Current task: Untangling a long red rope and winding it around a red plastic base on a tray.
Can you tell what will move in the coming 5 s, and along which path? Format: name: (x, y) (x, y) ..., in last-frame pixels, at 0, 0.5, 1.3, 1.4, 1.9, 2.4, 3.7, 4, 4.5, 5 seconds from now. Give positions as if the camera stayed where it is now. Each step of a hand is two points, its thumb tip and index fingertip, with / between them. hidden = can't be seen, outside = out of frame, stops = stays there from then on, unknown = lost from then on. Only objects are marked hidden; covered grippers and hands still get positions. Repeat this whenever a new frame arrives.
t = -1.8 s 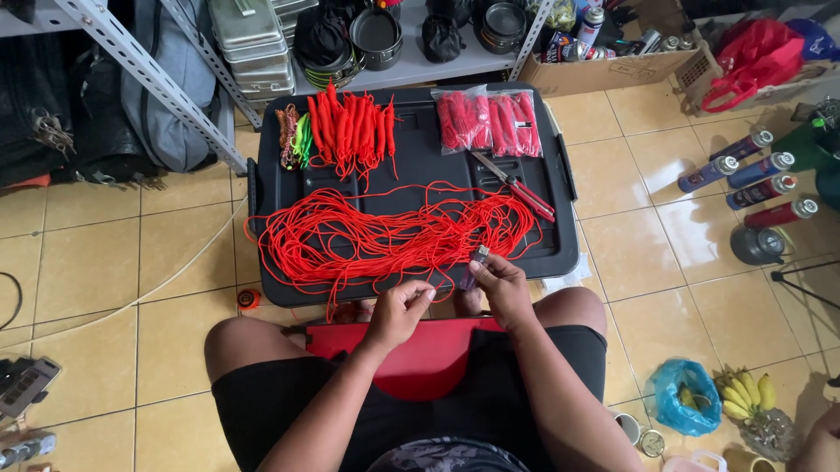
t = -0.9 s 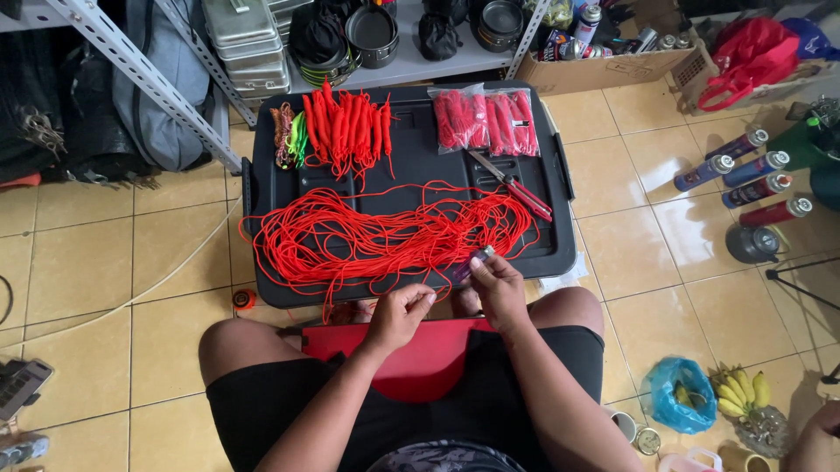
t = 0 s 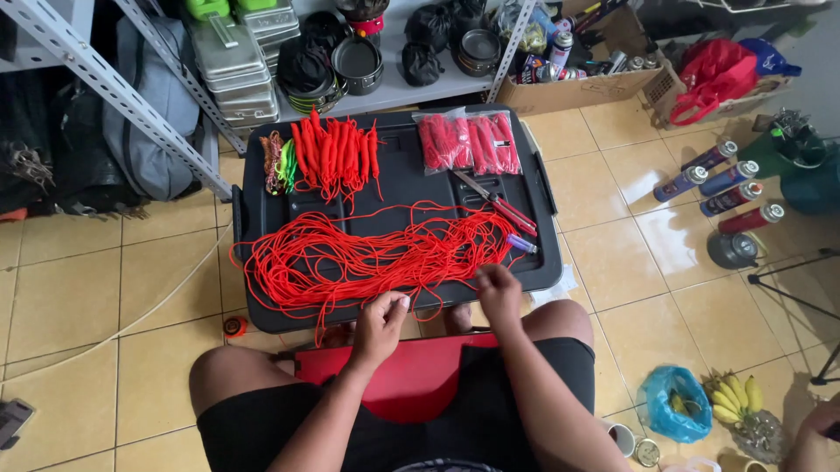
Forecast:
length of red cord: (408, 302) (409, 313) (422, 299) (419, 295) (417, 299) (440, 304) (417, 302) (416, 302) stops
left hand: (403, 302)/(408, 302) (407, 319)/(410, 318) (390, 287)/(397, 297) (388, 279)/(400, 276) (359, 263)/(374, 269) (409, 303)/(414, 300) (379, 289)/(376, 292) (373, 285)/(372, 286) stops
right hand: (479, 272)/(479, 270) (416, 321)/(414, 322) (449, 303)/(445, 297) (436, 313)/(429, 311) (435, 327)/(432, 320) (491, 306)/(487, 302) (464, 312)/(464, 308) (458, 308)/(454, 303) (454, 309)/(449, 308) (456, 304)/(451, 299)

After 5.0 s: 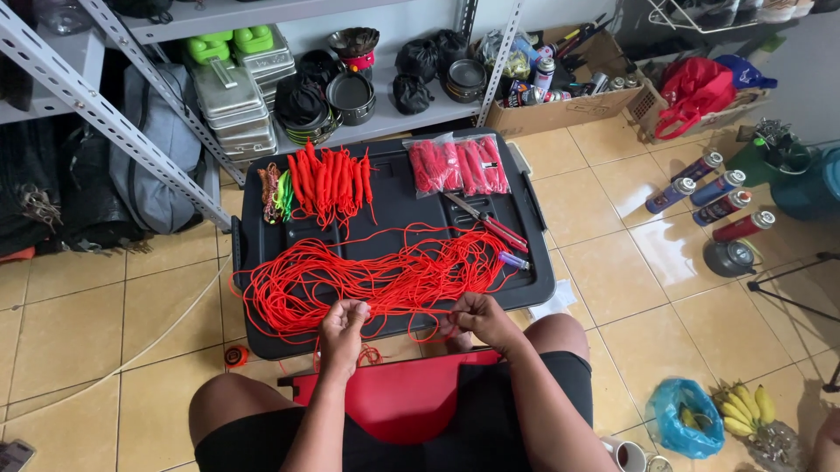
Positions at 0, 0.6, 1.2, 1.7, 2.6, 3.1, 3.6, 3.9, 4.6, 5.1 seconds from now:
length of red cord: (407, 312) (405, 315) (401, 317) (439, 328) (426, 319) (426, 314) (419, 322) (414, 334) (411, 327) (415, 323)
left hand: (363, 304)/(364, 304) (361, 301)/(361, 299) (355, 300)/(354, 297) (462, 355)/(457, 333) (397, 314)/(397, 313) (391, 313)/(390, 307) (405, 319)/(407, 316) (424, 331)/(424, 331) (398, 327)/(399, 322) (411, 320)/(414, 320)
right hand: (449, 318)/(445, 313) (444, 329)/(438, 326) (442, 334)/(433, 331) (442, 324)/(438, 317) (460, 325)/(458, 321) (466, 319)/(463, 314) (451, 323)/(447, 282) (418, 355)/(407, 287) (423, 326)/(418, 328) (422, 324)/(416, 324)

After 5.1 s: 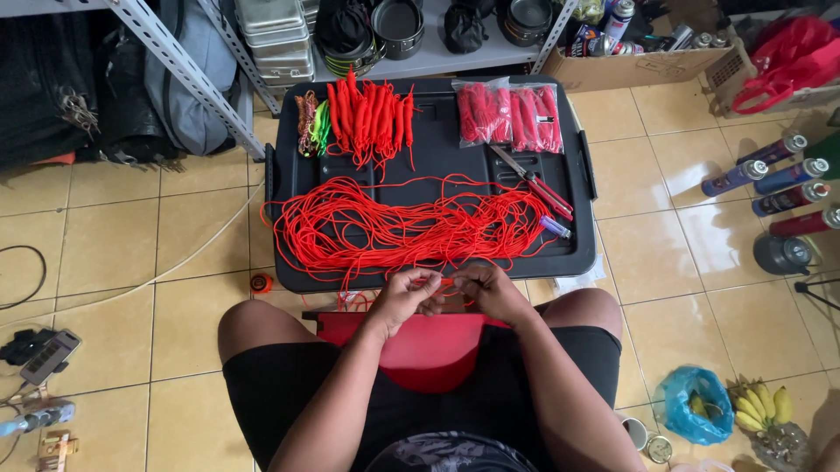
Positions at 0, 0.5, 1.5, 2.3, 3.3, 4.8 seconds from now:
length of red cord: (445, 282) (437, 271) (405, 293) (416, 282) (428, 283) (468, 281)
left hand: (440, 278)/(443, 277) (442, 275)/(440, 265) (372, 242)/(387, 247) (402, 245)/(417, 250) (402, 252)/(415, 260) (464, 285)/(467, 302)
right hand: (453, 284)/(446, 283) (456, 279)/(447, 274) (442, 304)/(432, 294) (418, 307)/(414, 311) (428, 294)/(432, 300) (475, 271)/(475, 256)

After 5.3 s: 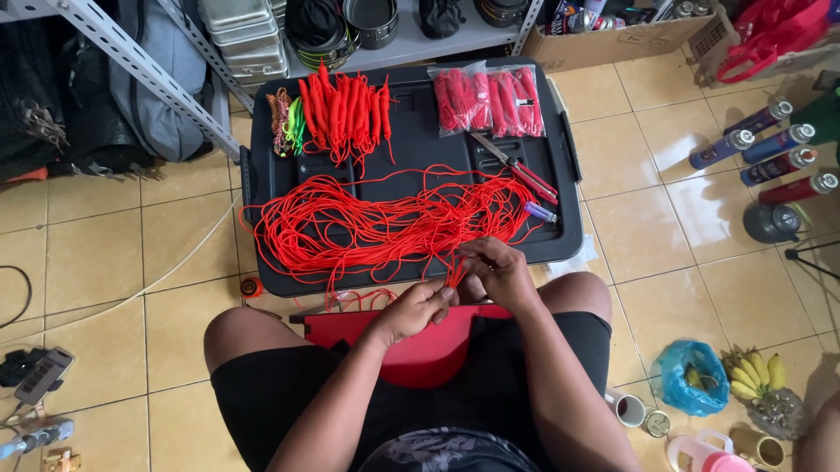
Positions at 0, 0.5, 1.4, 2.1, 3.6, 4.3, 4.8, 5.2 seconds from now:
length of red cord: (455, 274) (453, 271) (451, 269) (441, 253) (456, 270) (456, 274) (452, 271) (451, 267)
left hand: (451, 286)/(452, 306) (452, 289)/(454, 306) (465, 276)/(470, 270) (434, 258)/(448, 271) (452, 283)/(453, 301) (449, 286)/(453, 301) (451, 282)/(448, 253) (455, 272)/(461, 274)
right hand: (460, 261)/(458, 246) (447, 289)/(441, 281) (446, 269)/(455, 280) (453, 249)/(444, 243) (468, 260)/(463, 243) (451, 272)/(453, 273) (442, 271)/(445, 278) (451, 263)/(454, 271)

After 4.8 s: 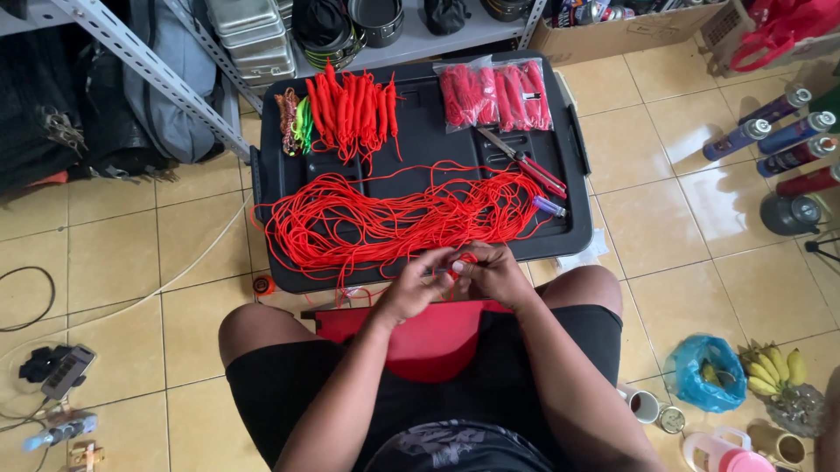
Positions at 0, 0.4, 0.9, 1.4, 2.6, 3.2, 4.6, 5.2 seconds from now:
length of red cord: (458, 266) (458, 262) (457, 266) (424, 261) (406, 242) (352, 223) (443, 252) (442, 253)
left hand: (458, 278)/(454, 248) (461, 267)/(468, 269) (453, 263)/(451, 283) (422, 246)/(433, 259) (400, 252)/(407, 263) (352, 236)/(364, 244) (444, 267)/(453, 276) (451, 263)/(464, 263)
right hand: (448, 267)/(452, 273) (457, 259)/(461, 266) (454, 259)/(457, 267) (426, 291)/(417, 288) (507, 244)/(507, 236) (694, 154)/(692, 158) (456, 246)/(456, 231) (449, 248)/(448, 240)

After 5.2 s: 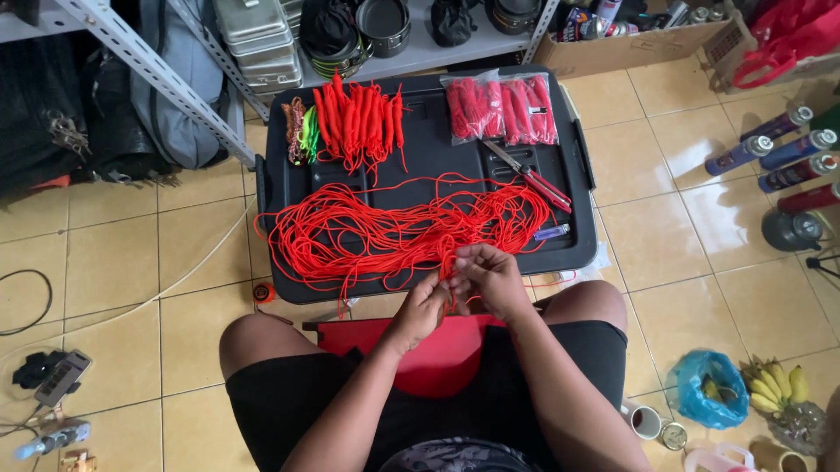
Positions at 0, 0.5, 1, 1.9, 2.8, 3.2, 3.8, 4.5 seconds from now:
length of red cord: (448, 269) (453, 273) (458, 287) (456, 278) (425, 268) (411, 279) (440, 265) (440, 279)
left hand: (456, 279)/(470, 279) (451, 285)/(460, 292) (454, 293)/(461, 307) (463, 279)/(469, 286) (422, 259)/(434, 275) (392, 256)/(412, 268) (435, 255)/(445, 271) (414, 261)/(430, 272)
right hand: (454, 264)/(453, 255) (465, 259)/(469, 245) (459, 283)/(455, 268) (459, 279)/(458, 269) (430, 283)/(422, 275) (410, 301)/(407, 268) (434, 293)/(433, 282) (450, 276)/(441, 273)

